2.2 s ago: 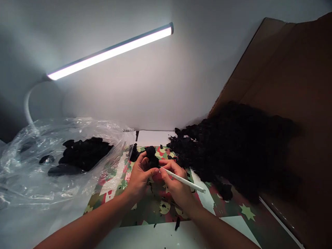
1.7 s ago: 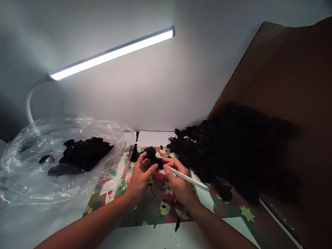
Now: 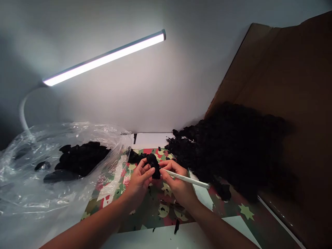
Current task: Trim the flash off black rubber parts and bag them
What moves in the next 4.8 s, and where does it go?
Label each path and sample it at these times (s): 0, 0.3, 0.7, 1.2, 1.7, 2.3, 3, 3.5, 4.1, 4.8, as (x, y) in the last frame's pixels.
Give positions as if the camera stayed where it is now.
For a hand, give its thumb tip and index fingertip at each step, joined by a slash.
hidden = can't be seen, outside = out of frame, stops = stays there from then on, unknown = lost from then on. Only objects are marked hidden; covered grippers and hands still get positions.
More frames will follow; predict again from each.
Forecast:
white trimming knife: (186, 179) (185, 181) (184, 164) (186, 171) (185, 172) (173, 182) (160, 181) (181, 164) (178, 185) (177, 187)
black oval rubber part: (151, 160) (151, 160) (153, 160) (154, 168) (150, 171) (148, 169) (146, 170) (144, 170) (146, 171) (148, 171)
black oval rubber part: (156, 172) (156, 172) (157, 174) (156, 177) hidden hidden hidden (150, 180) (151, 179) (152, 177)
ragged black rubber flash strip: hidden hidden hidden hidden hidden (154, 164) (152, 161) (163, 167) (159, 161) (159, 161)
left hand: (155, 167)/(151, 160) (155, 168)/(153, 161) (157, 171)/(154, 160) (155, 168)/(154, 173) (159, 172)/(154, 174) (153, 166)/(150, 173) (157, 174)/(149, 182) (147, 159)/(147, 165) (141, 159)/(148, 168) (150, 166)/(150, 157)
right hand: (162, 170)/(163, 178) (162, 169)/(163, 178) (170, 160)/(172, 167) (164, 163)/(164, 169) (163, 165)/(165, 171) (166, 166)/(157, 163) (161, 171)/(162, 174) (173, 155)/(165, 161) (156, 176)/(159, 180) (158, 173)/(157, 179)

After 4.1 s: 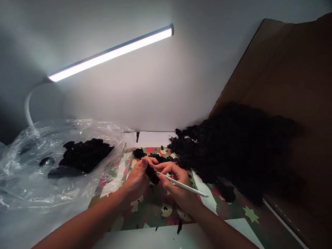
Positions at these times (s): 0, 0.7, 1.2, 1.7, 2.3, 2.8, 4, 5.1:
white trimming knife: (182, 185) (181, 187) (176, 196) (185, 168) (167, 182) (163, 186) (165, 180) (190, 176)
black oval rubber part: (149, 169) (152, 170) (154, 168) (150, 164) (157, 168) (156, 173) (152, 168) (155, 172)
black oval rubber part: (155, 178) (155, 176) (159, 175) (159, 174) (161, 176) hidden (164, 175) (164, 188)
left hand: (145, 158)/(151, 167) (154, 165)/(153, 156) (159, 174)/(153, 166) (153, 168)/(149, 159) (155, 169)/(152, 168) (158, 176)/(154, 175) (148, 164)/(146, 171) (160, 177)/(156, 171)
right hand: (160, 176)/(163, 180) (162, 173)/(161, 179) (166, 168)/(161, 168) (172, 168)/(176, 174) (163, 171)/(157, 165) (157, 174)/(164, 184) (162, 174)/(164, 179) (166, 171)/(165, 171)

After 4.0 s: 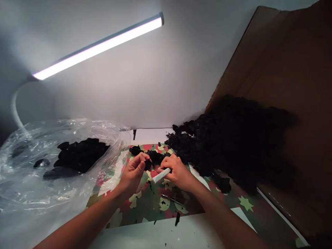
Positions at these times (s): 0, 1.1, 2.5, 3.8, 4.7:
white trimming knife: (161, 175) (185, 169) (172, 172) (167, 180) (175, 158)
black oval rubber part: (148, 164) (151, 168) (152, 167) (154, 167) (154, 170)
black oval rubber part: (161, 170) (161, 183) stops
left hand: (143, 160)/(142, 168) (156, 172)/(152, 167) (157, 173)/(150, 162) (155, 169)/(154, 166) (155, 172)/(153, 169)
right hand: (159, 170)/(161, 174) (161, 166)/(161, 166) (159, 167)/(156, 165) (156, 170)/(159, 175) (158, 167)/(168, 176)

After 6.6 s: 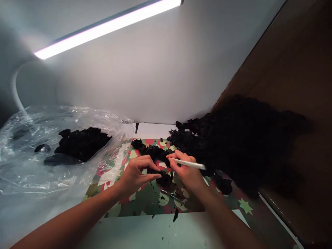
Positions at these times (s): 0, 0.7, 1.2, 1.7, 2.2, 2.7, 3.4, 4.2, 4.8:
white trimming knife: (187, 163) (189, 160) (184, 157) (194, 157) (186, 180) (186, 181) (184, 157) (181, 154) (199, 155)
black oval rubber part: (154, 172) (158, 166) (157, 165) (156, 169) (153, 168) (153, 168) (156, 165) (157, 166) (155, 168)
left hand: (160, 174)/(157, 172) (157, 168)/(156, 164) (160, 172)/(157, 159) (159, 168)/(153, 169) (160, 170)/(154, 171) (160, 170)/(154, 172) (158, 167)/(153, 165) (159, 170)/(160, 160) (156, 167)/(156, 169)
right hand: (169, 159)/(169, 166) (163, 162)/(166, 173) (164, 162)/(170, 172) (184, 148)/(171, 160) (161, 171)/(162, 177) (162, 172)/(161, 176) (167, 161)/(164, 167) (163, 162)/(166, 171) (188, 148)/(176, 161)

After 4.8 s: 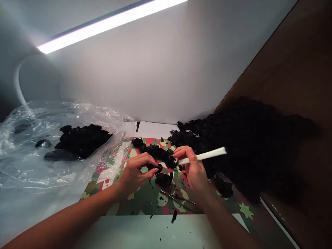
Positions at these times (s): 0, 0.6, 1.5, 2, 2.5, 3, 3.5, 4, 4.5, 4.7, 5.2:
white trimming knife: (201, 156) (191, 181) (184, 192) (182, 157) (167, 170) (183, 156) (177, 167) (186, 142) (163, 170) (168, 170) (161, 168)
left hand: (156, 167)/(157, 169) (155, 167)/(157, 169) (155, 166)/(156, 168) (155, 166)/(157, 163) (158, 166)/(158, 156) (159, 169)/(157, 162) (159, 168)/(158, 167) (161, 173)/(158, 173) (162, 173)/(157, 172) (163, 176)/(159, 176) (160, 173)/(155, 175)
right hand: (190, 149)/(177, 161) (165, 171)/(168, 178) (164, 169)/(158, 167) (168, 159)/(164, 166) (157, 169)/(157, 171) (162, 162)/(166, 172) (164, 164)/(161, 162) (177, 153)/(179, 157) (164, 169)/(158, 173) (173, 160)/(172, 164) (161, 170)/(158, 175)

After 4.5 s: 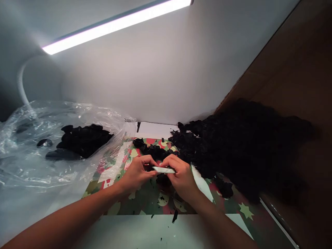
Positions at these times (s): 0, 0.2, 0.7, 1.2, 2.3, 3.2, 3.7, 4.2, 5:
white trimming knife: (164, 170) (169, 170) (162, 168) (173, 159) (186, 184) (180, 183) (183, 187) (175, 200) (197, 176)
left hand: (163, 173)/(158, 172) (164, 176)/(160, 176) (161, 172)/(156, 175) (161, 173)/(158, 174) (155, 172)/(154, 173) (159, 173)/(154, 172) (153, 173)/(152, 173) (154, 174)/(151, 173) (160, 171)/(156, 168)
right hand: (165, 169)/(159, 173) (174, 160)/(173, 164) (162, 170)/(159, 175) (166, 161)/(163, 161) (161, 174)/(162, 179) (166, 165)/(161, 168) (159, 175)/(161, 181) (157, 175)/(153, 180) (171, 159)/(172, 164)

